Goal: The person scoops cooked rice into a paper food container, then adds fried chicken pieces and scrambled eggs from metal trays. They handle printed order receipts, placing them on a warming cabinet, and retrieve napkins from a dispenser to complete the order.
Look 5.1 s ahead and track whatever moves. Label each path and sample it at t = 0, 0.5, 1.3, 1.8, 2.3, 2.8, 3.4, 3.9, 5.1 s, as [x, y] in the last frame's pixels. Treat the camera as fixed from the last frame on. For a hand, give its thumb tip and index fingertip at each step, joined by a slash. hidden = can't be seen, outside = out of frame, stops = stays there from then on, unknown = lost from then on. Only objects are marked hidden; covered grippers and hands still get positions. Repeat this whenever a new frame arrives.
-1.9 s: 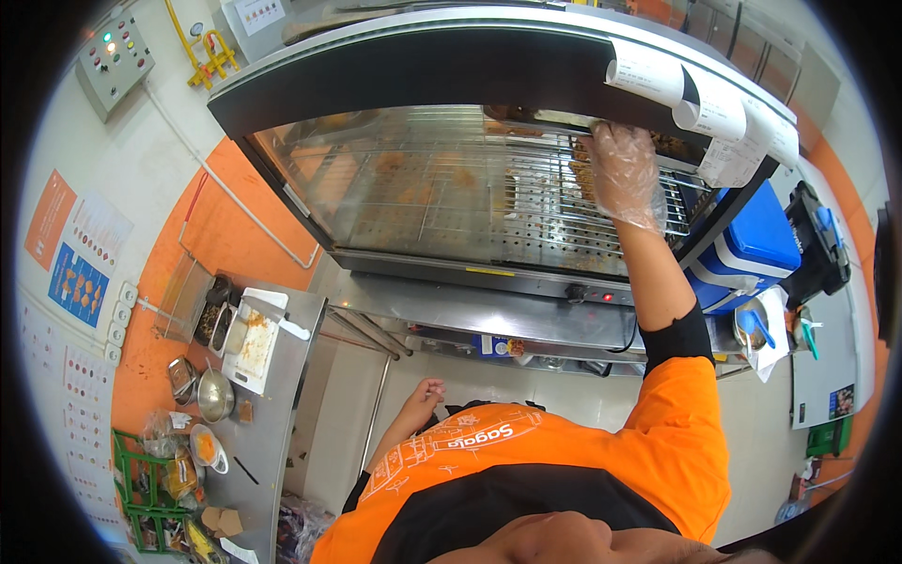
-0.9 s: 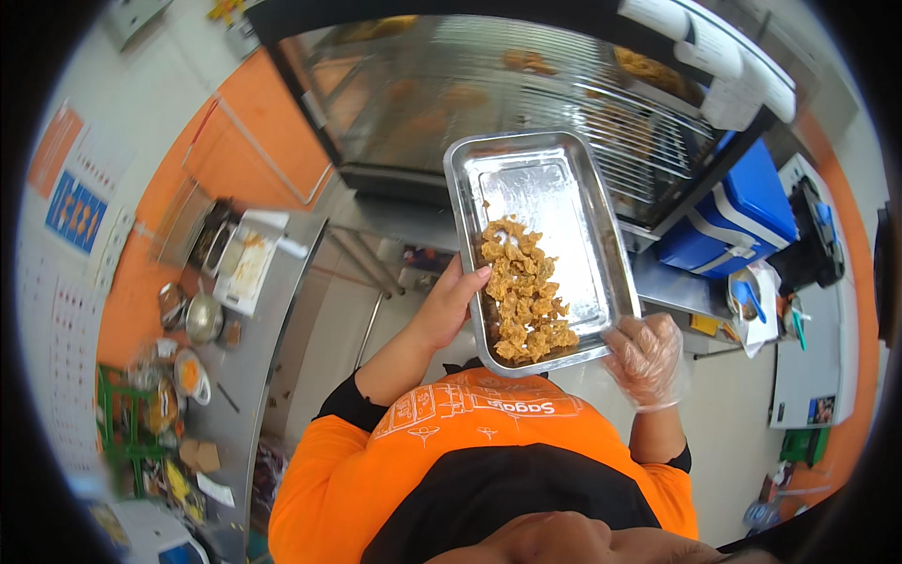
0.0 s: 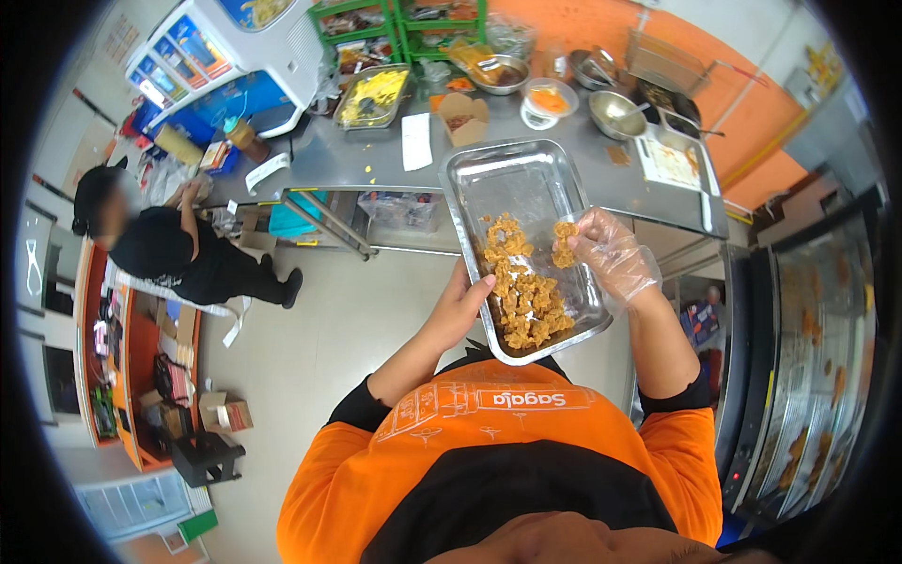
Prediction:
metal tray of fried chicken: [524, 250] [457, 146] [344, 133] [355, 120] [361, 118] [359, 121] [377, 116] stops
fried chicken piece: [564, 244] [497, 122] [473, 97] hidden hidden hidden hidden hidden hidden
fried chicken piece: hidden hidden hidden hidden hidden hidden hidden [382, 99] [469, 83]
left hand: [491, 275]/[482, 247] [432, 170]/[425, 163] [325, 159]/[322, 160] [335, 148]/[331, 145] [346, 141]/[340, 139] [341, 150]/[336, 145] [360, 142]/[354, 136] stops
right hand: [568, 240]/[577, 236] [501, 115]/[504, 112] [477, 105]/[472, 93] [415, 90]/[410, 88] [392, 104]/[388, 96] [474, 113]/[473, 109] [395, 104]/[387, 101] [393, 95]/[394, 93] [464, 90]/[463, 87]

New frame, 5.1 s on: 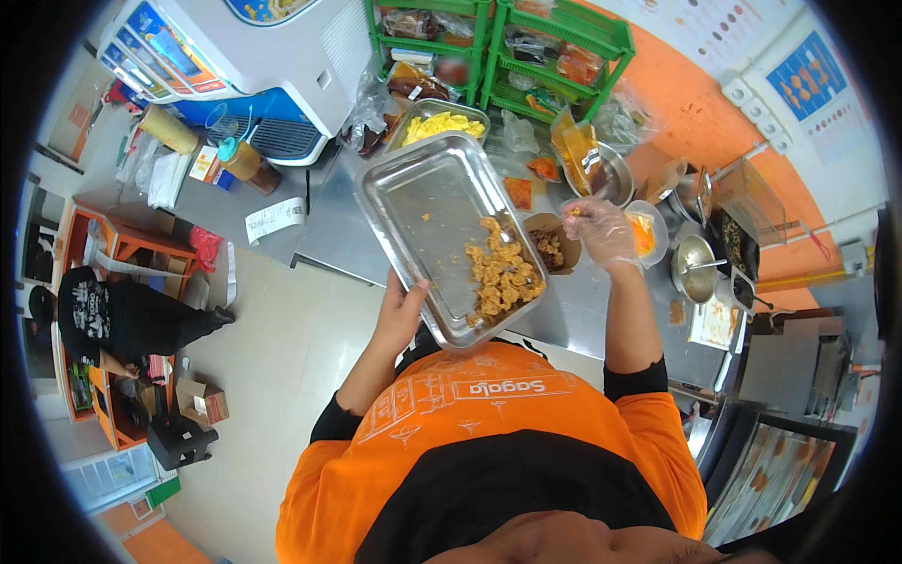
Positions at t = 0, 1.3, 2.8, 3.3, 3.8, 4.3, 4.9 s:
metal tray of fried chicken: [451, 238] [438, 234] [418, 228] [433, 229] [441, 231] [450, 229] [465, 233]
fried chicken piece: hidden hidden hidden hidden [507, 252] [552, 233] hidden
left hand: [423, 281]/[410, 252] [410, 275]/[400, 251] [388, 269]/[376, 248] [409, 268]/[398, 245] [415, 269]/[408, 246] [419, 267]/[412, 245] [434, 271]/[427, 247]
right hand: [568, 221]/[565, 212] [526, 243]/[522, 231] [560, 249]/[557, 242] [491, 286]/[486, 262] [510, 261]/[500, 241] [540, 245]/[538, 228] [492, 283]/[481, 265]

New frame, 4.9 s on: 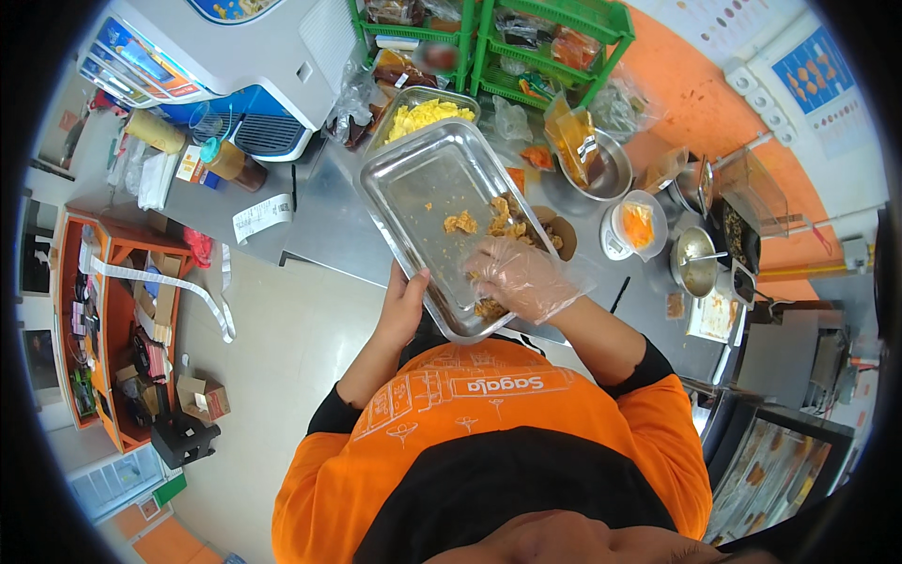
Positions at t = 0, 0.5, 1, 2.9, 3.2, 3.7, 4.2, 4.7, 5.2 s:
metal tray of fried chicken: [454, 228] [410, 219] [396, 221] [431, 227] [426, 226] [421, 229] [425, 227] [418, 226] [413, 225]
left hand: [423, 270]/[415, 244] [376, 264]/[368, 244] [364, 268]/[358, 248] [406, 269]/[394, 244] [401, 272]/[389, 249] [399, 272]/[386, 249] [402, 267]/[393, 244] [388, 265]/[380, 241] [382, 262]/[378, 240]
right hand: [483, 282]/[471, 264] [569, 222]/[561, 208] [556, 247]/[548, 241] [525, 265]/[516, 253] [549, 228]/[542, 220] [513, 243]/[512, 230] [507, 242]/[504, 228] [568, 232]/[568, 223] [553, 229]/[550, 216]

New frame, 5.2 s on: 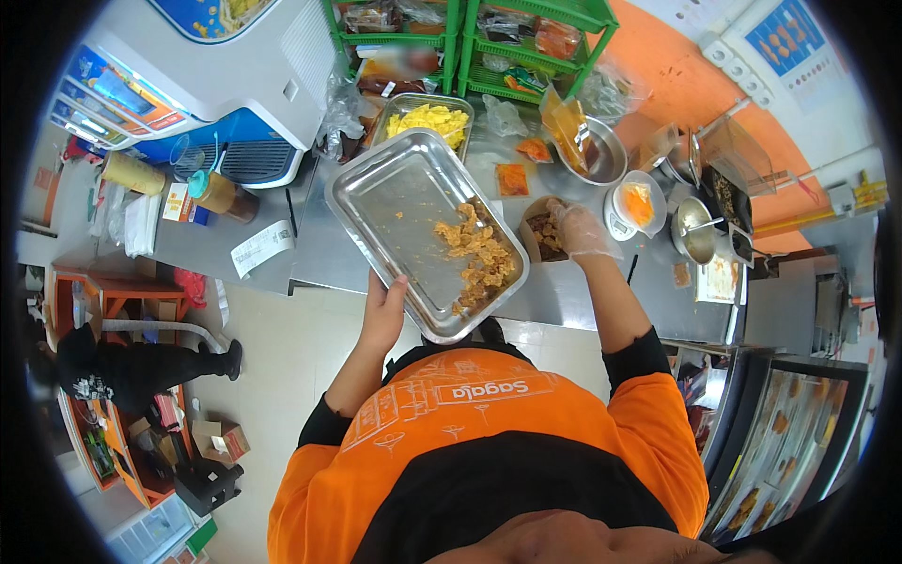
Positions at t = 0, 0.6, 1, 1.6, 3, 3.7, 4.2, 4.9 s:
metal tray of fried chicken: [427, 234] [444, 237] [429, 236] [390, 238] [648, 382] [732, 541] [759, 522] hidden
fried chicken piece: hidden [510, 207] [578, 212] hidden hidden hidden hidden hidden
left hand: [401, 276]/[391, 254] [415, 278]/[407, 251] [399, 275]/[391, 250] [361, 277]/[355, 255] [597, 362]/[605, 339] [708, 463]/[705, 458] [732, 466]/[727, 468] [721, 441]/[718, 438]
right hand: [561, 220]/[556, 208] [505, 214]/[500, 199] [572, 213]/[567, 208] [543, 231]/[543, 227] [645, 469]/[641, 430] outside [742, 555]/[742, 547] [762, 520]/[768, 511]

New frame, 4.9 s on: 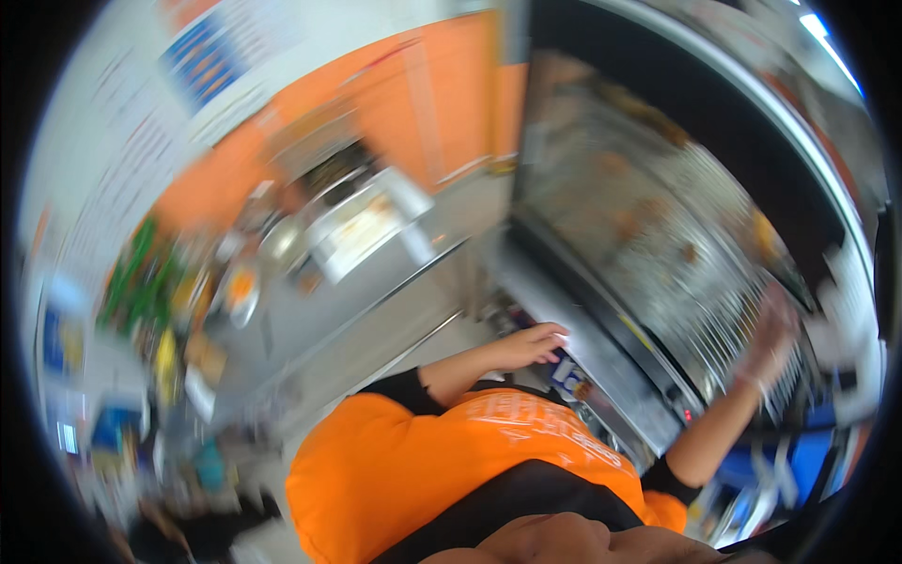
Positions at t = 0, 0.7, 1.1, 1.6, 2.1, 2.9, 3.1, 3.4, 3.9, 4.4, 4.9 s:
brown paper food container: [206, 355] [206, 355] [206, 355] [206, 355] [206, 355] [206, 355] [206, 355] [216, 353] [190, 390] [165, 421] [165, 421]
printed order receipt: [199, 393] [199, 393] [199, 393] [206, 381] [207, 378] [120, 398] [116, 405] [109, 417] [106, 438] [112, 441] [119, 393]
left hand: [556, 339]/[565, 334] [321, 452]/[307, 443] [223, 388]/[203, 382] [237, 395]/[216, 379] [229, 402]/[220, 380] [133, 412]/[148, 393] [130, 419]/[143, 399] [125, 429]/[137, 408] [123, 450]/[131, 427] [126, 459]/[136, 438] [120, 417]/[135, 402]
right hand: [789, 319]/[787, 295] [454, 348]/[456, 320] [244, 345]/[234, 320] [108, 298]/[105, 289] [103, 291]/[105, 283] [223, 349]/[216, 346] [214, 344]/[205, 329] [229, 342]/[241, 334] [217, 374]/[218, 368] [186, 393]/[189, 385] [210, 229]/[218, 221]

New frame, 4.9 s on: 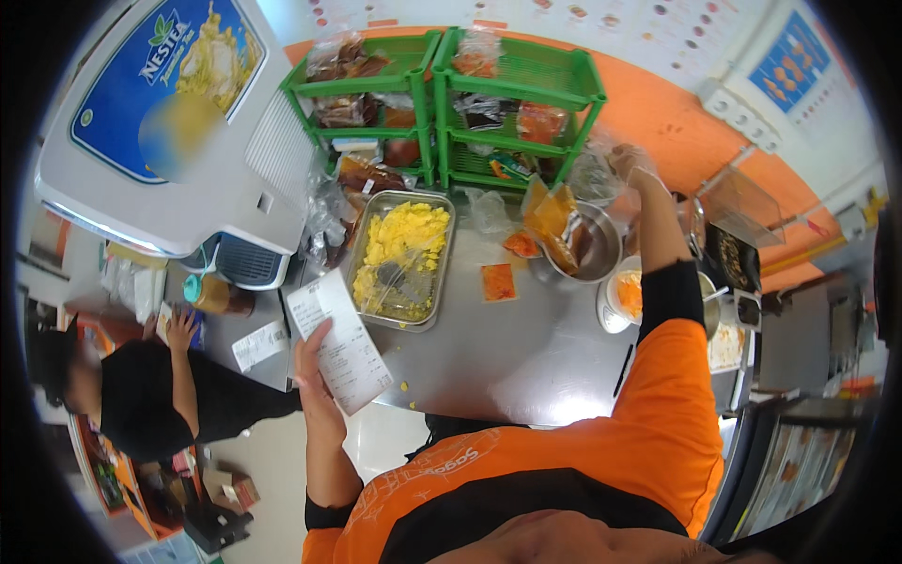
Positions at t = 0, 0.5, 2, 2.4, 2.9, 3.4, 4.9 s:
printed order receipt: [340, 341] [318, 335] [300, 353] [347, 267] hidden hidden [351, 398]
small metal scoop: [389, 276] [389, 276] [417, 270] [431, 246] [426, 271] [421, 297] [348, 347]
left hand: [290, 375]/[328, 322] [280, 367]/[315, 314] [302, 346]/[299, 348] [360, 287]/[353, 289] [368, 289]/[362, 288] [379, 287]/[370, 287] [342, 366]/[345, 372]
right hand: [611, 153]/[618, 152] [637, 132]/[637, 139] [419, 283]/[437, 272] [434, 269]/[440, 273] [420, 279]/[428, 281] [426, 307]/[439, 303] [376, 365]/[374, 361]

